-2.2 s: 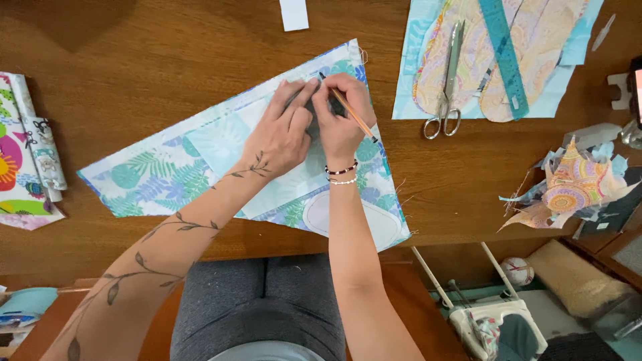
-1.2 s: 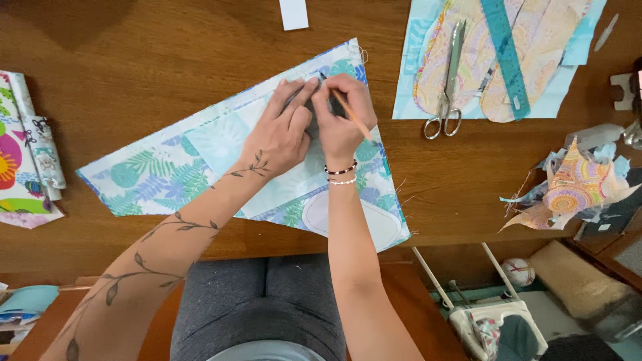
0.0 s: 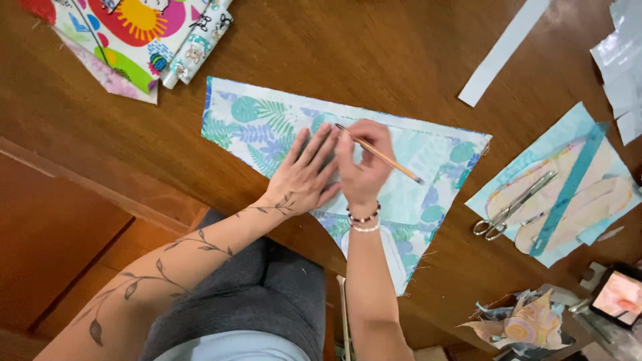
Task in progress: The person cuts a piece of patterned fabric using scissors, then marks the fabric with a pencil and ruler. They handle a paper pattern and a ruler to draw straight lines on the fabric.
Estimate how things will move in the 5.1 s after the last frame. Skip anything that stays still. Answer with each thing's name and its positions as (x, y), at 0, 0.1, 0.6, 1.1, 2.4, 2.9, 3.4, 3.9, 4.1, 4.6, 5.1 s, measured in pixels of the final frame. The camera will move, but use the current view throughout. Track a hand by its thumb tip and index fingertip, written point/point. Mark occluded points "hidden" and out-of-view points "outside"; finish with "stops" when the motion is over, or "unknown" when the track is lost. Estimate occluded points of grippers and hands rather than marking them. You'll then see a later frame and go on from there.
orange pencil: (380, 154) (371, 142) (365, 142) (363, 143) (362, 145) (415, 161) (358, 266) (312, 255) stops
left hand: (348, 184)/(352, 145) (346, 184)/(349, 146) (345, 182)/(342, 152) (346, 182)/(345, 148) (347, 182)/(347, 147) (350, 183)/(359, 147) (337, 210)/(360, 212) (328, 214)/(354, 213) stops
right hand: (348, 130)/(359, 132) (337, 124)/(344, 124) (333, 122)/(339, 123) (335, 121)/(338, 124) (333, 124)/(336, 126) (389, 135)/(394, 139) (345, 232)/(347, 239) (313, 222)/(314, 224) (313, 220)/(315, 223) (313, 223)/(314, 224) (312, 226)/(314, 227)

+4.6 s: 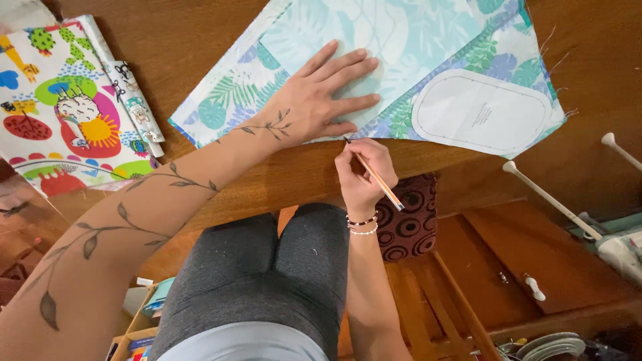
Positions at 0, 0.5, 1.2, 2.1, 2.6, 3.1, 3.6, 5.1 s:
orange pencil: (374, 174) (378, 178) (377, 177) (456, 162) outside outside outside hidden
small light blue fabric square: (373, 40) (373, 40) (373, 40) (373, 40) (373, 40) outside (407, 3) outside
left hand: (361, 128)/(379, 98) (358, 130)/(380, 100) (359, 130)/(378, 100) (336, 125)/(350, 105) (292, 110)/(291, 93) (359, 58)/(360, 52) (383, 16)/(369, 16) outside
right hand: (352, 146)/(351, 147) (355, 149)/(354, 149) (354, 148)/(354, 149) (446, 123)/(425, 110) outside (431, 1)/outside (442, 14)/(455, 14) outside

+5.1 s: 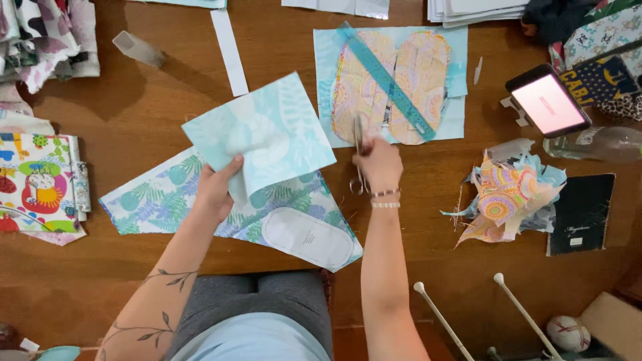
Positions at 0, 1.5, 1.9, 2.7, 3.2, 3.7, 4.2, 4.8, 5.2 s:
orange pencil: hidden (448, 154) (459, 113) (457, 102) (314, 162) (295, 167) (295, 164) (452, 113) (451, 100)
translucent teal ruler: (387, 81) (404, 190) (396, 188) stops
silver scissors: (360, 152) (365, 189) stops
small light blue fabric square: (259, 135) (237, 145) (237, 145) (237, 145) (237, 145) (237, 145) (230, 119) (380, 142) hidden
stack of oval paisley fabric pieces: (390, 86) (390, 86) (388, 92) (396, 85) (253, 158) (246, 162) (244, 162) (387, 96) (388, 95)
left hand: (242, 158)/(236, 155) (314, 97)/(310, 79) (341, 88)/(325, 73) (357, 92)/(349, 84) (222, 168)/(210, 162) (214, 171)/(202, 160) (213, 168)/(204, 159) (345, 96)/(345, 84) (348, 93)/(343, 85)
right hand: (355, 160)/(367, 156) (438, 155)/(440, 164) (433, 104)/(443, 115) (427, 96)/(438, 92) (288, 166)/(307, 168) (277, 171)/(297, 170) (278, 171)/(297, 170) (419, 116)/(442, 113) (421, 106)/(450, 100)

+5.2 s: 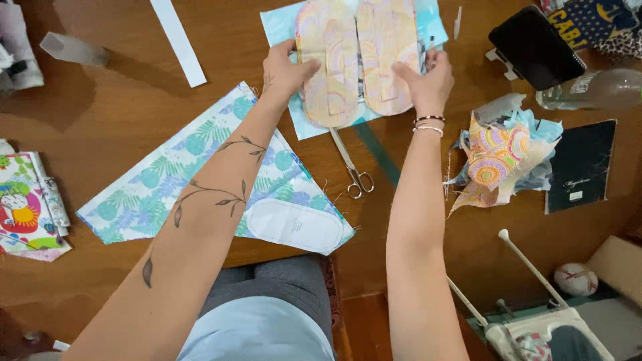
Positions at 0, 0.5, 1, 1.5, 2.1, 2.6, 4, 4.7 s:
orange pencil: (429, 54) (392, 147) (336, 172) (373, 194) (410, 217) (277, 201) (309, 193) (301, 196)
translucent teal ruler: (380, 157) (380, 157) (380, 157) (377, 169) (397, 179) (237, 185) (236, 155) (237, 154)
stack of oval paisley fabric pieces: (359, 58) (357, 73) stops
left hand: (313, 61)/(308, 52) (239, 129)/(245, 116) (197, 212)/(200, 207) (161, 231)/(164, 231) (151, 249)/(156, 246) (198, 241)/(198, 236) (272, 177)/(239, 134) (273, 177)/(240, 134)
right hand: (397, 65)/(428, 55) (378, 146)/(385, 143) (328, 167)/(326, 163) (370, 178)/(382, 170) (393, 218)/(401, 218) (260, 203)/(267, 198) (285, 187)/(289, 186) (281, 187)/(282, 185)

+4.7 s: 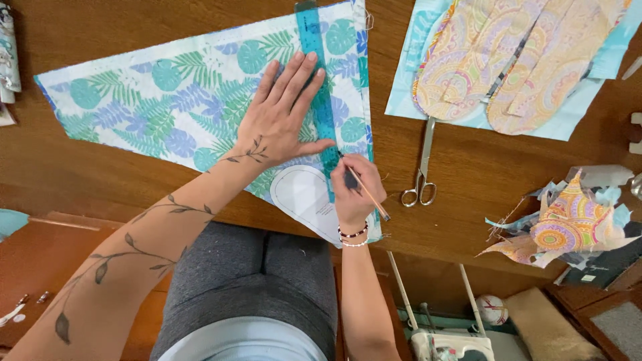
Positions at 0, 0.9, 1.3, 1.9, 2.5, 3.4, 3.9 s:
orange pencil: (363, 186) (360, 189) (360, 190) (361, 132) (347, 60) (380, 169) (350, 178)
right hand: (342, 162)/(345, 160) (343, 163)/(342, 162) (344, 163)/(342, 162) (336, 120)/(334, 116) (321, 45)/(317, 40) (346, 154)/(349, 151) (338, 148)/(335, 146)

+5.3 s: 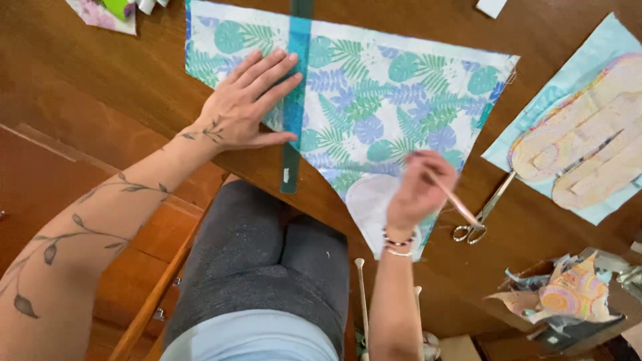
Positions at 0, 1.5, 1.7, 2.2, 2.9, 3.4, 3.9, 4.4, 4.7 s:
orange pencil: (448, 195) (328, 184) (329, 184) (330, 185) (332, 186) (331, 134) (348, 61) (320, 187) (301, 170)
right hand: (418, 160)/(425, 158) (309, 162)/(307, 163) (309, 162)/(307, 163) (309, 162)/(308, 163) (310, 162)/(309, 163) (312, 118)/(309, 117) (321, 45)/(319, 41) (315, 181)/(318, 187) (287, 182)/(309, 190)

